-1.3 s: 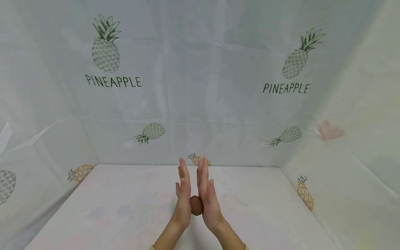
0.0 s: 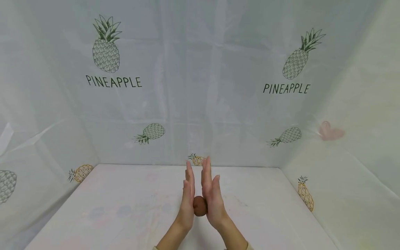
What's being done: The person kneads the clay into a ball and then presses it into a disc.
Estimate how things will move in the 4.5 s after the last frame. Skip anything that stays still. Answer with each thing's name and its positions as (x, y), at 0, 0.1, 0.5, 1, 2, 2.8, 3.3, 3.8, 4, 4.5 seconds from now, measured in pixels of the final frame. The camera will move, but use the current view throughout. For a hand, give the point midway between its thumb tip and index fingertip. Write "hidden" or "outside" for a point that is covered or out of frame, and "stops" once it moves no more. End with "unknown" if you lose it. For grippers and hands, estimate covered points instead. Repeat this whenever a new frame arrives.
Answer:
brown clay ball: (200, 206) (202, 206) (200, 207) (194, 206) (203, 207) (202, 207) (204, 206) (203, 207) (200, 206) (192, 204)
left hand: (186, 173) (189, 173) (187, 174) (179, 169) (191, 174) (190, 174) (192, 174) (192, 175) (187, 173) (177, 168)
right hand: (214, 167) (216, 166) (212, 168) (208, 170) (214, 167) (217, 167) (218, 161) (215, 163) (210, 165) (206, 167)

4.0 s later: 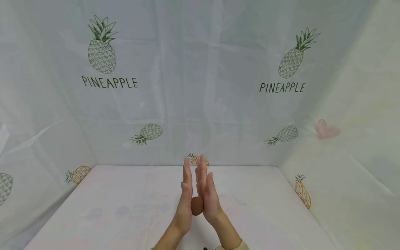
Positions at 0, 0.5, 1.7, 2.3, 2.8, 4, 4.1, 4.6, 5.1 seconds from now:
brown clay ball: (197, 206) (189, 204) (186, 204) (193, 203) (183, 205) (185, 206) (184, 206) (192, 206) (192, 207)
left hand: (184, 172) (174, 168) (171, 167) (179, 169) (166, 165) (167, 166) (167, 166) (179, 170) (178, 169)
right hand: (207, 165) (203, 166) (201, 168) (206, 166) (197, 171) (198, 170) (197, 170) (206, 167) (204, 167)

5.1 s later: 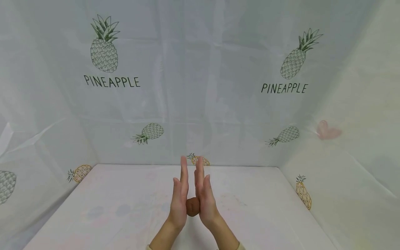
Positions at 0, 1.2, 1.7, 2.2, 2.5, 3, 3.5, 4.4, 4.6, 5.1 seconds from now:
left hand: (179, 169) (180, 169) (180, 169) (182, 170) (176, 168) (182, 170) (171, 166) (180, 170) (174, 167) (178, 169)
right hand: (205, 167) (204, 168) (203, 168) (205, 167) (201, 169) (205, 168) (197, 171) (206, 168) (200, 170) (203, 169)

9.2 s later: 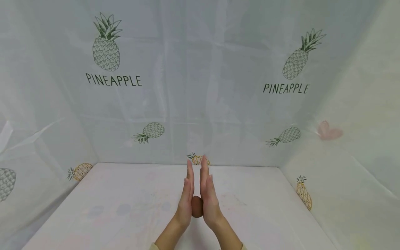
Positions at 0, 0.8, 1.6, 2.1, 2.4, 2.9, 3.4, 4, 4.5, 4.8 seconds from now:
left hand: (188, 170) (182, 168) (190, 172) (182, 169) (178, 167) (187, 171) (182, 169) (181, 169) (189, 173) (180, 170)
right hand: (209, 167) (201, 169) (209, 166) (201, 170) (199, 171) (207, 168) (201, 170) (204, 169) (215, 165) (205, 169)

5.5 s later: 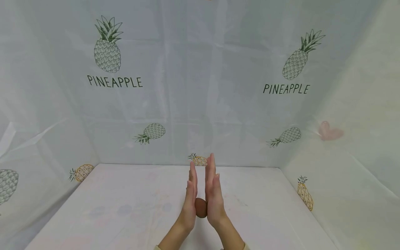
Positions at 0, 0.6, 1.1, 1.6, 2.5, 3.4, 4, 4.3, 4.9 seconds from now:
brown clay ball: (201, 208) (195, 208) (191, 205) (205, 207) (190, 207) (203, 206) (190, 207) (195, 206) (200, 207)
left hand: (190, 173) (183, 171) (175, 168) (194, 175) (173, 167) (193, 174) (173, 168) (180, 172) (188, 175)
right hand: (216, 165) (205, 169) (205, 169) (220, 164) (198, 172) (215, 165) (198, 172) (205, 170) (208, 168)

